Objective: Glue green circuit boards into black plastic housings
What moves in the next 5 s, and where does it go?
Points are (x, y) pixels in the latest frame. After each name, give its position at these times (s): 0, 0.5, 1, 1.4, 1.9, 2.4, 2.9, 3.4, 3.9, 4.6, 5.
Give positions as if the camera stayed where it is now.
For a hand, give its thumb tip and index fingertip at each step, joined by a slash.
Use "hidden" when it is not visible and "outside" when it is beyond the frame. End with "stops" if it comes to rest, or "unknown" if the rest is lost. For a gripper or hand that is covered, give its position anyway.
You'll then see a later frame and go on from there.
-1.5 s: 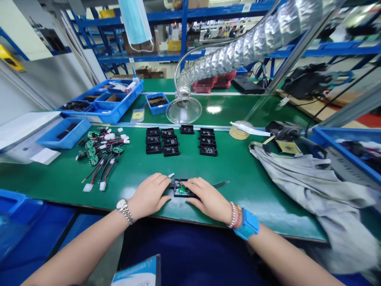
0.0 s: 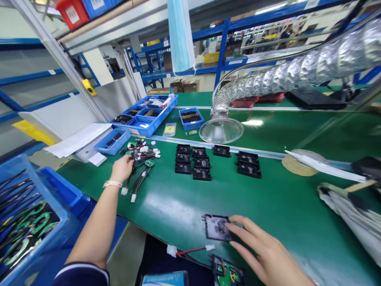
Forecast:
green circuit board with wires: (137, 162) (192, 149) (218, 149) (217, 156) (210, 201) (215, 201) (213, 201) (214, 203) stops
white glue tube: (324, 168) (324, 168) (324, 168) (324, 168) (324, 168) (328, 165) (316, 197) (274, 225) (271, 224) (264, 234) (256, 230)
left hand: (135, 158)/(135, 158) (197, 159)/(197, 156) (221, 166)/(212, 161) (216, 165)/(212, 169) (203, 201)/(194, 208) (207, 202)/(200, 210) (205, 202)/(198, 210) (204, 203)/(202, 213) (205, 204)/(201, 214) stops
right hand: (236, 238)/(225, 227) (209, 179)/(202, 161) (215, 172)/(218, 169) (221, 163)/(223, 171) (230, 209)/(230, 213) (339, 155)/(329, 168) (310, 183)/(305, 214) (251, 210)/(244, 214) (250, 207)/(254, 226) (245, 215)/(248, 234) (235, 213)/(237, 229)

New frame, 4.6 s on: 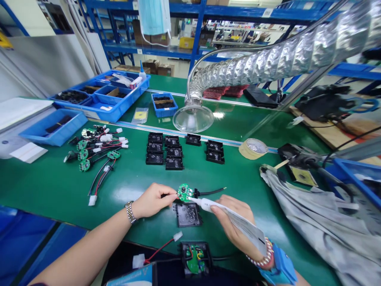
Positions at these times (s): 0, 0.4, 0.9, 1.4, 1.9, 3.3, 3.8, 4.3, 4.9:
green circuit board with wires: (185, 193) (186, 194) (185, 193) (186, 192) (189, 202) (188, 215) stops
white glue tube: (229, 218) (223, 218) (245, 187) (262, 148) stops
left hand: (177, 195)/(172, 207) (177, 197)/(172, 208) (176, 196)/(173, 205) (177, 196)/(179, 196) (175, 202)/(184, 202) (183, 227)/(187, 214) stops
right hand: (213, 203)/(214, 218) (205, 203)/(205, 217) (229, 177)/(233, 195) (262, 141)/(259, 139) (205, 200)/(198, 196) (203, 215)/(211, 230) (207, 216)/(207, 221) (209, 217)/(205, 220) (212, 222)/(207, 227)

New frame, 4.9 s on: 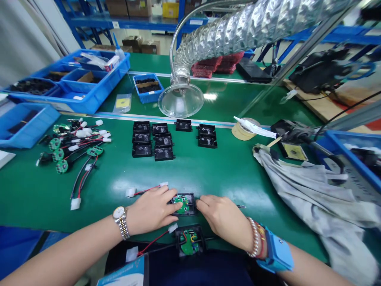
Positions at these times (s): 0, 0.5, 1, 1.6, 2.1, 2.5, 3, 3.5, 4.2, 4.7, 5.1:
left hand: (177, 215)/(181, 203) (177, 216)/(181, 204) (175, 216)/(180, 204) (175, 216)/(180, 206) (161, 197)/(162, 194) (168, 196)/(166, 198) (169, 199)/(167, 203) (165, 204)/(166, 206) (165, 204)/(166, 205) (166, 205)/(167, 208) (166, 209)/(168, 201)
right hand: (205, 208)/(201, 214) (203, 208)/(200, 213) (199, 204)/(198, 210) (188, 215)/(185, 209) (187, 214)/(181, 209) (186, 214)/(182, 210) (186, 213)/(182, 210) (182, 214)/(174, 204) (183, 214)/(178, 204) (183, 214)/(175, 202) (191, 217)/(182, 200)

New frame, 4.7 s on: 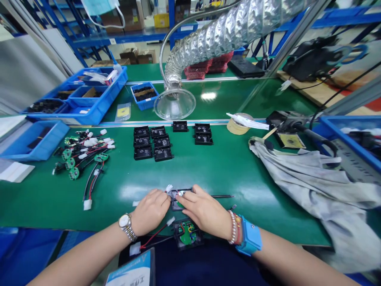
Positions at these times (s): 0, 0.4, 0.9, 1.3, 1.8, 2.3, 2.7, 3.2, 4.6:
black plastic housing: (182, 199) (181, 200) (184, 199) (179, 196) (189, 233) (191, 232) stops
green circuit board with wires: (181, 199) (181, 200) (182, 198) (180, 196) (188, 232) (191, 231) stops
black plastic housing: (163, 155) (163, 155) (163, 155) (163, 155) (163, 155) (163, 155) (163, 155) (179, 170) (182, 190)
green circuit board with wires: (101, 157) (101, 157) (101, 157) (101, 157) (101, 157) (101, 157) (101, 157) (101, 157) (163, 160)
left hand: (167, 200)/(168, 203) (167, 204)/(168, 197) (181, 210)/(188, 200) (167, 201)/(173, 183) (160, 235)/(171, 207) (154, 237)/(163, 225) (159, 222)/(163, 212) (171, 179)/(171, 180) (149, 166)/(153, 170)
right hand: (184, 208)/(176, 198) (190, 209)/(181, 194) (198, 203)/(190, 199) (191, 208)/(185, 191) (207, 246)/(186, 219) (200, 248)/(180, 216) (198, 248)/(181, 214) (202, 187)/(190, 176) (156, 171)/(153, 166)

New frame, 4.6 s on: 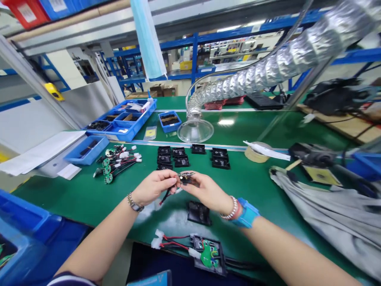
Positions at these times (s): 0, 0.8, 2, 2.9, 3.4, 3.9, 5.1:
white glue tube: (268, 151) (268, 151) (271, 151) (232, 204) (231, 204) (230, 210) (232, 199)
green circuit board with wires: (185, 177) (191, 199) (195, 202) stops
left hand: (177, 178)/(178, 183) (185, 202)/(182, 208) (189, 204)/(184, 212) stops
right hand: (182, 184)/(178, 179) (211, 202)/(207, 201) (277, 146)/(272, 155) (218, 195)/(217, 205) (217, 196)/(222, 209) (215, 199)/(226, 217) (212, 194)/(220, 209)

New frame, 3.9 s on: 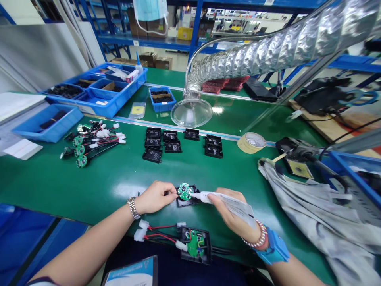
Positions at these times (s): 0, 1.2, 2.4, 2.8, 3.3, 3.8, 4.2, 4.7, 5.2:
white glue tube: (227, 206) (230, 193) (264, 143) stops
left hand: (177, 195)/(174, 200) (176, 195)/(175, 201) (172, 189)/(185, 194) (177, 190)/(184, 193) (181, 207)/(183, 195) stops
right hand: (210, 192)/(219, 210) (207, 186)/(213, 201) (212, 191)/(205, 189) (210, 199)/(205, 198) (205, 197)/(201, 201) (200, 197)/(207, 208) (203, 196)/(202, 201) (203, 196)/(203, 200) (200, 198)/(193, 193)

